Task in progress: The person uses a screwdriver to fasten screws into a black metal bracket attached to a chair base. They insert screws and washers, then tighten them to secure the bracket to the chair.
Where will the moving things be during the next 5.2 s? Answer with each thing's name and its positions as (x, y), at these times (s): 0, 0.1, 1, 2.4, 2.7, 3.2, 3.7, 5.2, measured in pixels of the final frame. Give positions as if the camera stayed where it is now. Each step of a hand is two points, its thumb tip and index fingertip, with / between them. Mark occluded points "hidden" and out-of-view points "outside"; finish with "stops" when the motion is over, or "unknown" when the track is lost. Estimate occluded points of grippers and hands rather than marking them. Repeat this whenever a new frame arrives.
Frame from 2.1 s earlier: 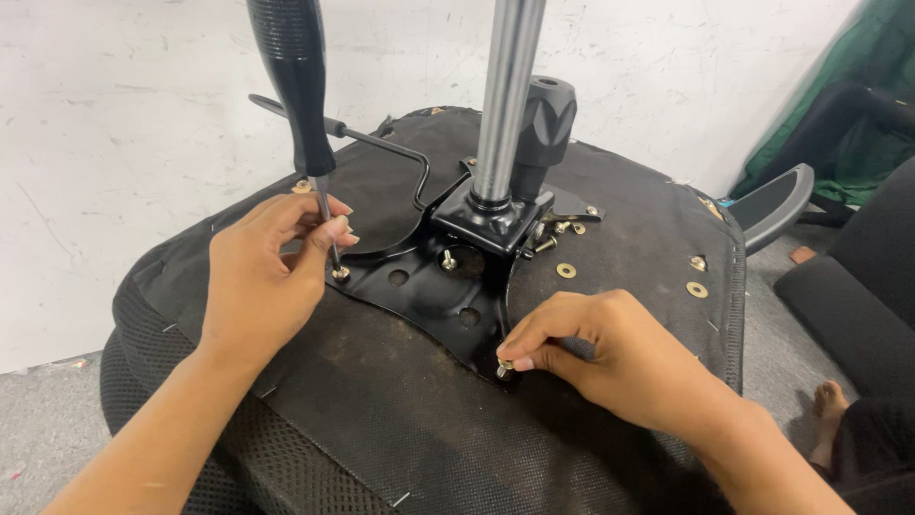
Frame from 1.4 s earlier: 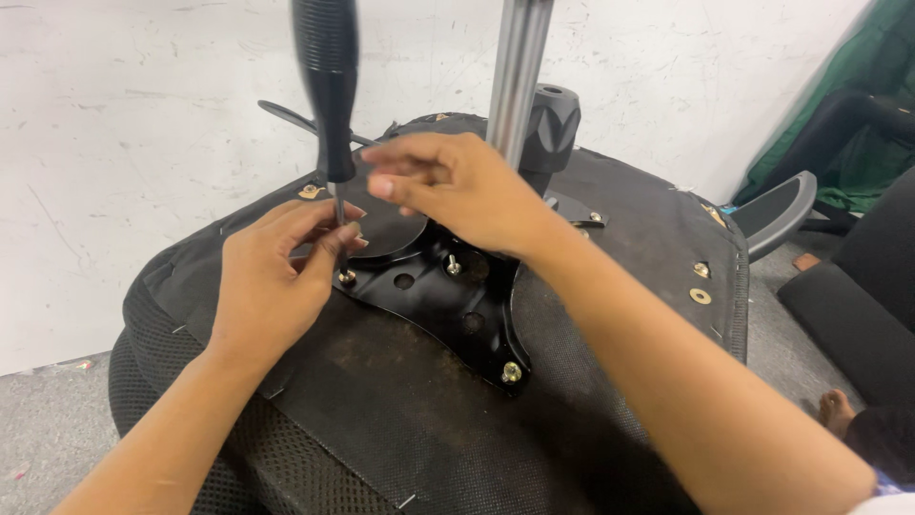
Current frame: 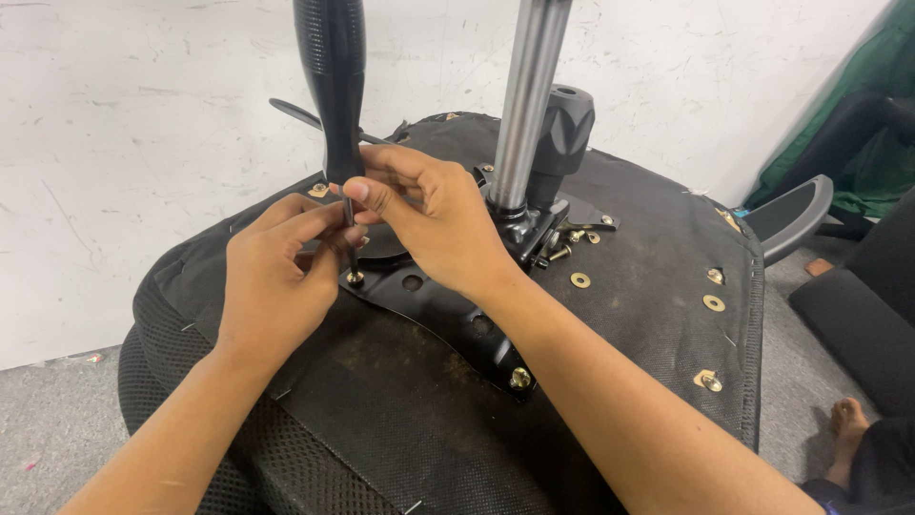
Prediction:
left hand: (340, 233)/(357, 204) (343, 234)/(358, 207) (364, 239)/(361, 218) (357, 242)/(354, 219) (358, 237)/(352, 217) (357, 241)/(353, 217) (359, 240)/(344, 220) (363, 238)/(361, 224)

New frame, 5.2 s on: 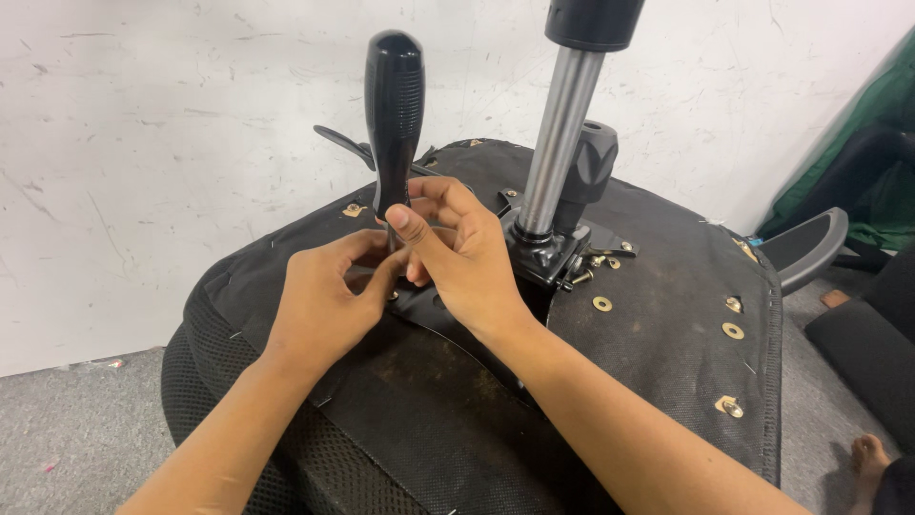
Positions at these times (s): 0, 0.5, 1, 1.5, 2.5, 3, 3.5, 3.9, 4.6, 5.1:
black-handled screwdriver: (393, 160) (375, 160) (399, 162) (376, 168) (362, 164) (358, 162) (358, 168) (354, 166) (366, 168) (371, 171)
left hand: (400, 258)/(398, 245) (388, 255)/(388, 239) (397, 254)/(384, 252) (394, 253)/(391, 237) (389, 250)/(373, 210) (383, 248)/(377, 241) (383, 250)/(379, 239) (376, 256)/(373, 247) (381, 256)/(378, 254) (384, 263)/(383, 262)
right hand: (397, 212)/(400, 187) (380, 209)/(377, 174) (411, 198)/(404, 188) (374, 227)/(387, 201) (365, 226)/(387, 198) (380, 217)/(374, 185) (363, 229)/(382, 201) (380, 210)/(364, 172) (367, 226)/(386, 192) (366, 230)/(388, 207)

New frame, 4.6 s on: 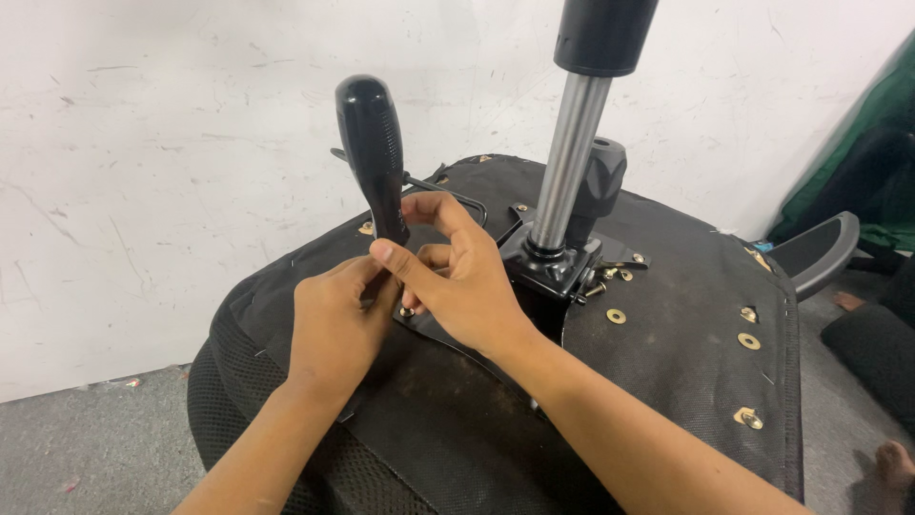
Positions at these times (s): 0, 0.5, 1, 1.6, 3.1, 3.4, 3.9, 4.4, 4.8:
black-handled screwdriver: (382, 189) (386, 191) (391, 189) (394, 185) (401, 182) (410, 185) (404, 181) (397, 179) (394, 181)
right hand: (385, 246)/(401, 211) (383, 251)/(403, 226) (384, 246)/(407, 219) (391, 243)/(407, 216) (394, 253)/(397, 209) (399, 250)/(397, 213) (397, 252)/(404, 212) (413, 228)/(398, 199) (400, 233)/(398, 216)

